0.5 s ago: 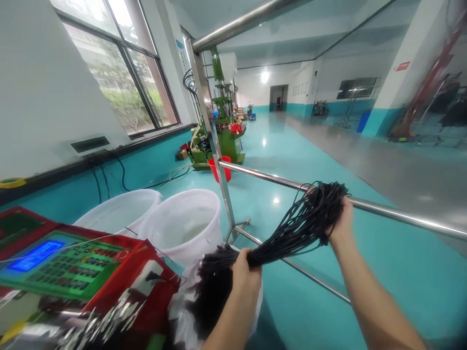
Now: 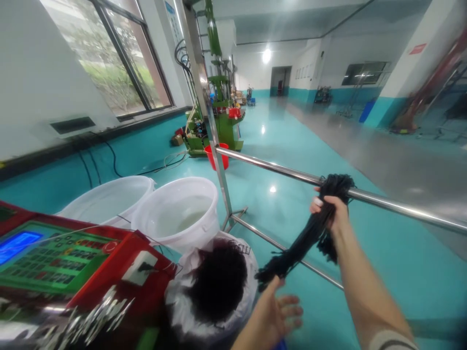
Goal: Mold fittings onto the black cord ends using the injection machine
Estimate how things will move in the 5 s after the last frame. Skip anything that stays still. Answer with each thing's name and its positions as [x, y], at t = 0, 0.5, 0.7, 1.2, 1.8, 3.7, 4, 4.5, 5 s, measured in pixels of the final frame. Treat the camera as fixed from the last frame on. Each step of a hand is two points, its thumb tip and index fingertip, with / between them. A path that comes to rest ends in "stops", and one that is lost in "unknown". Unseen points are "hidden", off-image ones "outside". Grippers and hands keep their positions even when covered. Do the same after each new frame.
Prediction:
left hand: [273, 274]/[284, 283] [243, 341]/[244, 343] outside unknown
right hand: [323, 200]/[315, 190] [342, 219]/[355, 210] [286, 238]/[285, 228] outside outside outside outside outside unknown

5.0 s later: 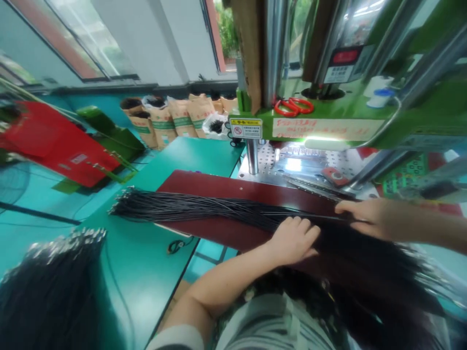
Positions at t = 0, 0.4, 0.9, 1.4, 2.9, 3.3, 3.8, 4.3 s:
long straight bundle of black cords with metal tips: [255, 216] [246, 212] [240, 213] [237, 217] [241, 211] [241, 212] [235, 212] [235, 212]
small bunch of black cords with metal tips: hidden hidden hidden hidden hidden hidden [343, 226] [395, 266]
left hand: [320, 254]/[315, 232] [214, 217]/[225, 196] [190, 220]/[202, 195] [211, 214]/[212, 195] [310, 238]/[315, 226] [320, 222]/[318, 221] [323, 224]/[321, 223] [377, 272]/[365, 272]

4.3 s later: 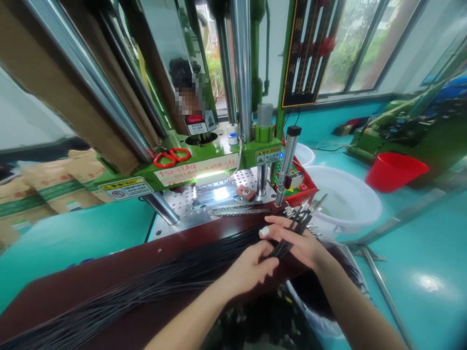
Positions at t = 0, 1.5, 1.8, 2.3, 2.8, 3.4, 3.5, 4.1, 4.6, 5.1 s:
small bunch of black cords with metal tips: [279, 250] [272, 225] [270, 237] [259, 267] [256, 278] [224, 272] [223, 276] [239, 271] [241, 271] [236, 270]
slotted metal fixture bar: [239, 211] [239, 211] [239, 211] [239, 211] [239, 211] [238, 210] [238, 212] [243, 229] [241, 229] [247, 225]
left hand: [275, 262]/[271, 266] [271, 227]/[267, 231] [272, 241]/[268, 247] [266, 262]/[271, 269] [263, 252]/[270, 263] [228, 250]/[232, 257] [228, 252]/[231, 259] [251, 251]/[247, 255] [251, 252]/[247, 259] [241, 244]/[240, 252]
right hand: [281, 231]/[268, 220] [290, 202]/[288, 203] [278, 219]/[275, 215] [250, 252]/[239, 253] [237, 260]/[224, 257] [259, 212]/[256, 211] [257, 215]/[256, 214] [252, 239]/[246, 239] [251, 241]/[246, 237] [257, 239]/[253, 230]

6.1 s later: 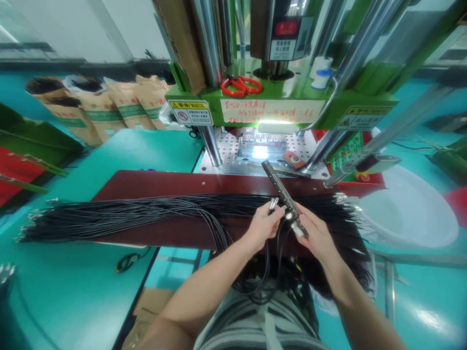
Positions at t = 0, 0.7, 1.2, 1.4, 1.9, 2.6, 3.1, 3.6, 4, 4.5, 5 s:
small bunch of black cords with metal tips: [272, 233] [267, 234] [267, 238] [266, 238] [264, 237] [262, 240] [262, 240] [262, 239] [262, 239] [261, 241] [253, 243]
slotted metal fixture bar: [283, 196] [281, 198] [277, 201] [276, 201] [272, 201] [271, 207] [268, 207] [273, 206] [271, 206] [269, 209] [268, 211]
left hand: [287, 207]/[278, 215] [268, 194]/[270, 203] [273, 205]/[268, 213] [271, 206]/[267, 215] [270, 203]/[264, 212] [258, 205]/[255, 213] [258, 208]/[257, 216] [257, 207]/[257, 214] [258, 208]/[258, 215] [256, 207]/[257, 216] [247, 209]/[245, 221]
right hand: [299, 213]/[292, 203] [296, 214]/[290, 204] [293, 215]/[288, 207] [293, 215]/[287, 207] [289, 218]/[283, 207] [289, 218]/[282, 210] [288, 219]/[280, 210] [291, 219]/[284, 210] [289, 220]/[282, 211] stops

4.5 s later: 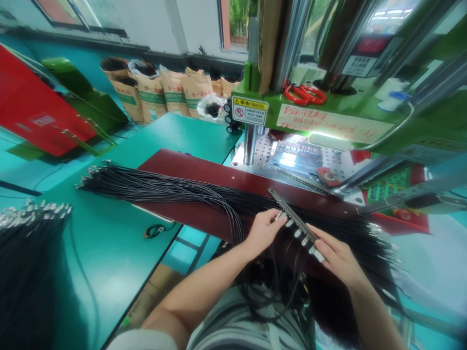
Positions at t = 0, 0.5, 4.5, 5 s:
small bunch of black cords with metal tips: [285, 250] [277, 250] [290, 185] [293, 187]
slotted metal fixture bar: [296, 221] [295, 223] [302, 156] [308, 157]
left hand: [286, 215]/[284, 224] [276, 214]/[271, 226] [294, 158]/[295, 156] [305, 156]/[305, 159]
right hand: [314, 241]/[306, 226] [316, 240]/[307, 228] [312, 158]/[308, 158] [309, 154]/[305, 156]

